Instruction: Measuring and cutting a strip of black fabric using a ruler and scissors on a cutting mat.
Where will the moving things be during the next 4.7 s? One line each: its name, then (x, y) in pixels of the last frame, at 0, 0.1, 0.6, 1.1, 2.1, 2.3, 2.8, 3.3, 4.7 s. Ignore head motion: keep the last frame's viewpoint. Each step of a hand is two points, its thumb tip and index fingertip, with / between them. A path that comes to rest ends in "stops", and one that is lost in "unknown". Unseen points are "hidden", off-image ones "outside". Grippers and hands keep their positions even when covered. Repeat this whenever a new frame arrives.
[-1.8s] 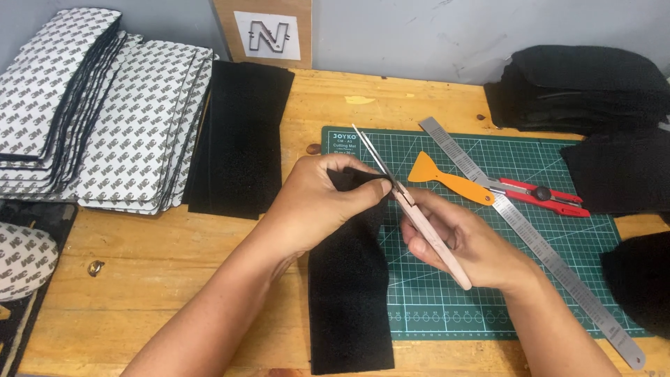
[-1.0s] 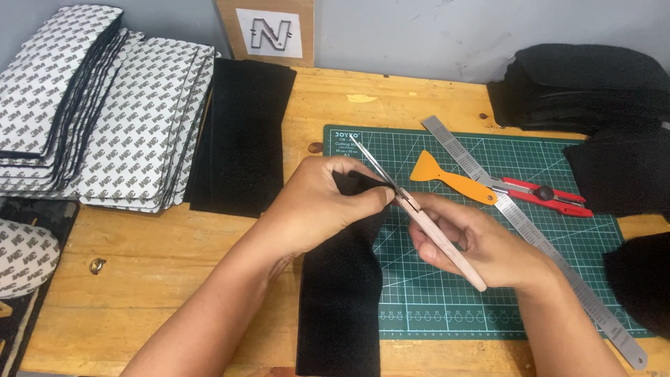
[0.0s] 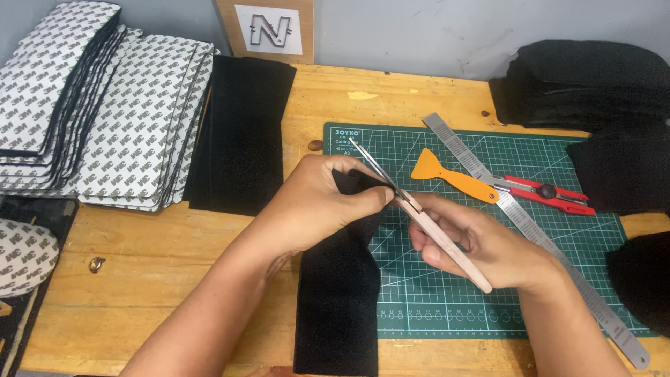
black fabric strip: (339, 274) (339, 274) (338, 273) (353, 252) (354, 258) (353, 259) (349, 259) (346, 260) (344, 260)
pink-handled scissors: (412, 207) (412, 207) (410, 207) (436, 171) (415, 196) (415, 197) stops
left hand: (392, 194)/(391, 183) (392, 193)/(391, 183) (385, 191)/(386, 180) (383, 165)/(385, 147) (390, 174)/(393, 177) (390, 176)/(392, 180) (387, 177)/(389, 187) (385, 180)/(389, 190) (383, 181)/(392, 189)
right hand: (420, 253)/(397, 208) (420, 254)/(397, 209) (414, 251)/(397, 207) (435, 209)/(413, 184) (422, 246)/(396, 194) (421, 246)/(395, 196) (415, 245)/(393, 193) (415, 248)/(392, 195) (421, 251)/(395, 199)

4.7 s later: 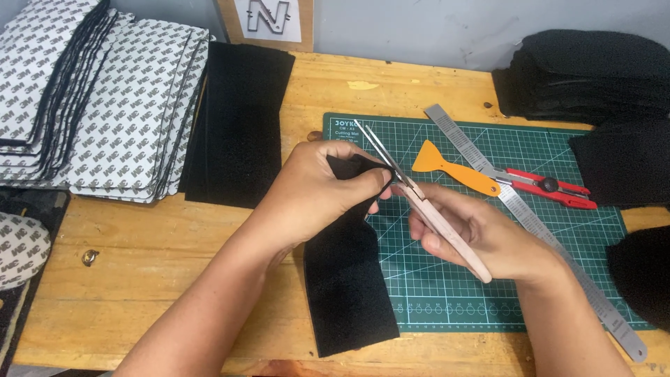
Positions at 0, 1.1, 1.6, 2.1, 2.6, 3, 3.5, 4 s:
black fabric strip: (343, 253) (346, 248) (359, 237) (374, 237) (391, 218) (381, 224) (356, 231) (351, 232)
pink-handled scissors: (416, 195) (426, 178) (431, 170) (461, 150) (482, 132) (512, 126) (461, 143) (438, 155)
left hand: (385, 173)/(393, 181) (389, 156)/(391, 158) (384, 145)/(386, 134) (383, 155)/(371, 143) (374, 140)/(326, 164) (386, 153)/(391, 149) (375, 145)/(385, 140) (383, 152)/(385, 149)
right hand: (423, 245)/(396, 192) (435, 223)/(401, 177) (431, 214)/(407, 169) (420, 205)/(427, 153) (430, 182)/(446, 146) (447, 176)/(470, 130) (422, 189)/(433, 146) (404, 203)/(414, 161)

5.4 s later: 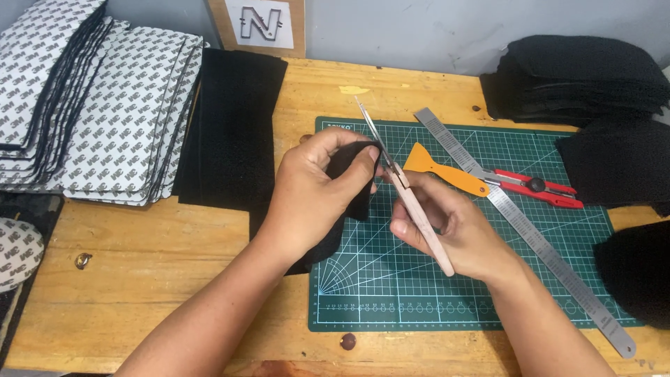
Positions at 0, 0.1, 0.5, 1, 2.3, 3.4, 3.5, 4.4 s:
black fabric strip: (327, 241) (327, 241) (329, 243) (329, 244) (344, 241) stops
right hand: (392, 226)/(382, 180) (391, 228)/(384, 182) (390, 225)/(387, 176) (390, 225)/(383, 179) (391, 229)/(379, 205) (391, 229)/(380, 201) (390, 229)/(379, 197) (392, 227)/(381, 203)

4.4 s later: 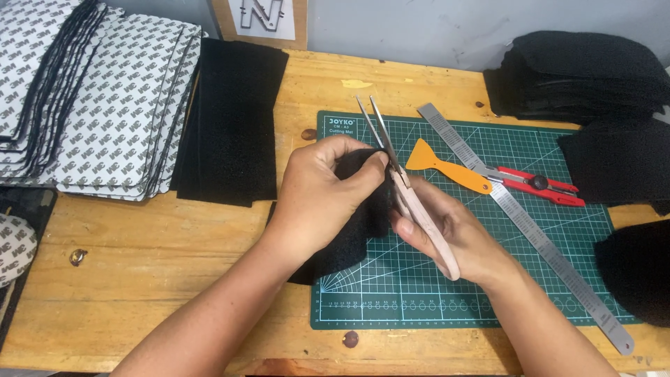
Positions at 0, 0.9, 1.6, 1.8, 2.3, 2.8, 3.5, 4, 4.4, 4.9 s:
black fabric strip: (345, 241) (346, 239) (347, 239) (346, 239) (344, 240) (335, 247) (324, 252) (319, 254) stops
pink-handled scissors: (402, 184) (400, 183) (402, 183) (401, 181) (402, 183) (405, 186) (409, 192) (411, 197) stops
left hand: (381, 158)/(380, 164) (381, 158)/(380, 164) (382, 158)/(383, 165) (382, 157)/(381, 166) (385, 162)/(383, 169) (388, 165)/(384, 172) (389, 174)/(393, 177) (389, 182)/(393, 187) (390, 182)/(400, 182) (387, 182)/(401, 185)
right hand: (395, 225)/(384, 200) (392, 224)/(381, 192) (393, 223)/(381, 186) (390, 221)/(380, 183) (393, 226)/(384, 195) (399, 229)/(394, 210) (407, 240)/(389, 201) (414, 246)/(392, 195) stops

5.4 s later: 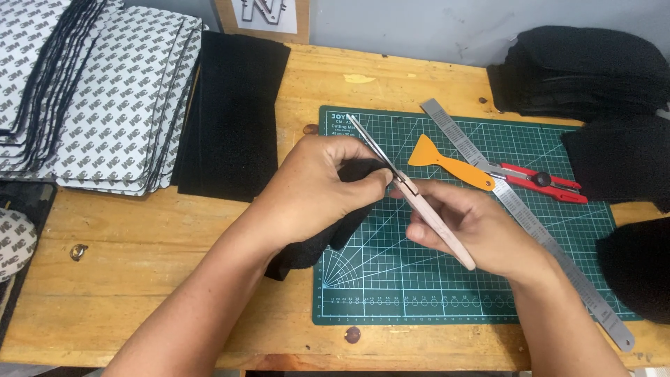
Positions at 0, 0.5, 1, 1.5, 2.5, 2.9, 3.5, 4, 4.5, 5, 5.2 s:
black fabric strip: (318, 243) (342, 222) (349, 228) (345, 232) (348, 234) (349, 234) (349, 229) (366, 214) (360, 228) (341, 237) (341, 238)
pink-handled scissors: (408, 188) (446, 156) (444, 158) (424, 175) (419, 177) (417, 175) (435, 158) (488, 133) (470, 137) (434, 161) (427, 166)
left hand: (387, 173)/(395, 179) (393, 151)/(396, 137) (396, 153)/(395, 148) (395, 148)/(389, 151) (398, 153)/(395, 154) (396, 151)/(393, 153) (395, 147)/(392, 149) (398, 149)/(397, 133) (389, 144)/(388, 140) (387, 141)/(386, 143) (391, 144)/(392, 142)
right hand: (410, 233)/(394, 193) (412, 205)/(418, 160) (414, 204)/(422, 157) (414, 222)/(411, 197) (411, 224)/(406, 201) (409, 221)/(409, 206) (433, 202)/(408, 161) (438, 182)/(459, 133) (427, 187)/(442, 141) (413, 208)/(406, 164) (414, 214)/(407, 176)

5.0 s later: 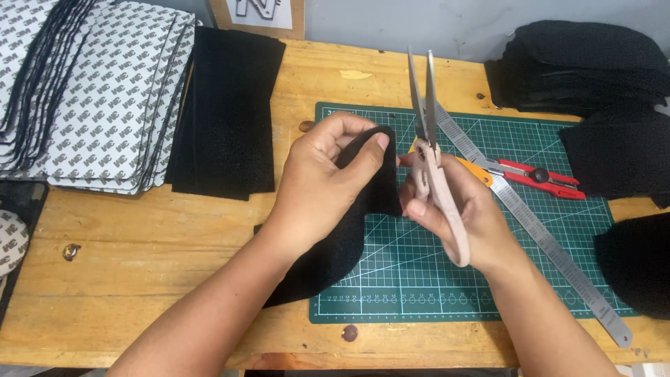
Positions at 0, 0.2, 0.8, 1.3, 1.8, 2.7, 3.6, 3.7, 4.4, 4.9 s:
black fabric strip: (337, 237) (337, 237) (339, 239) (339, 239) (340, 239) (341, 239) (346, 234) (351, 231) (380, 218) (389, 211)
pink-handled scissors: (430, 159) (423, 163) (416, 172) (414, 173) (410, 175) (409, 175) (428, 162) (445, 157) (509, 119) (506, 117)
left hand: (383, 139)/(382, 141) (386, 142)/(387, 140) (390, 146)/(391, 148) (391, 149)/(390, 154) (390, 149)/(385, 154) (389, 149)/(386, 155) (389, 143)/(392, 141) (389, 143)/(391, 131) (386, 145)/(385, 131) (375, 139)/(379, 128)
right hand: (410, 207)/(403, 161) (411, 212)/(403, 174) (405, 222)/(403, 195) (402, 221)/(399, 192) (399, 219)/(395, 189) (399, 217)/(396, 196) (414, 206)/(410, 152) (411, 203)/(422, 146) (449, 165)/(474, 122) (448, 164)/(471, 121)

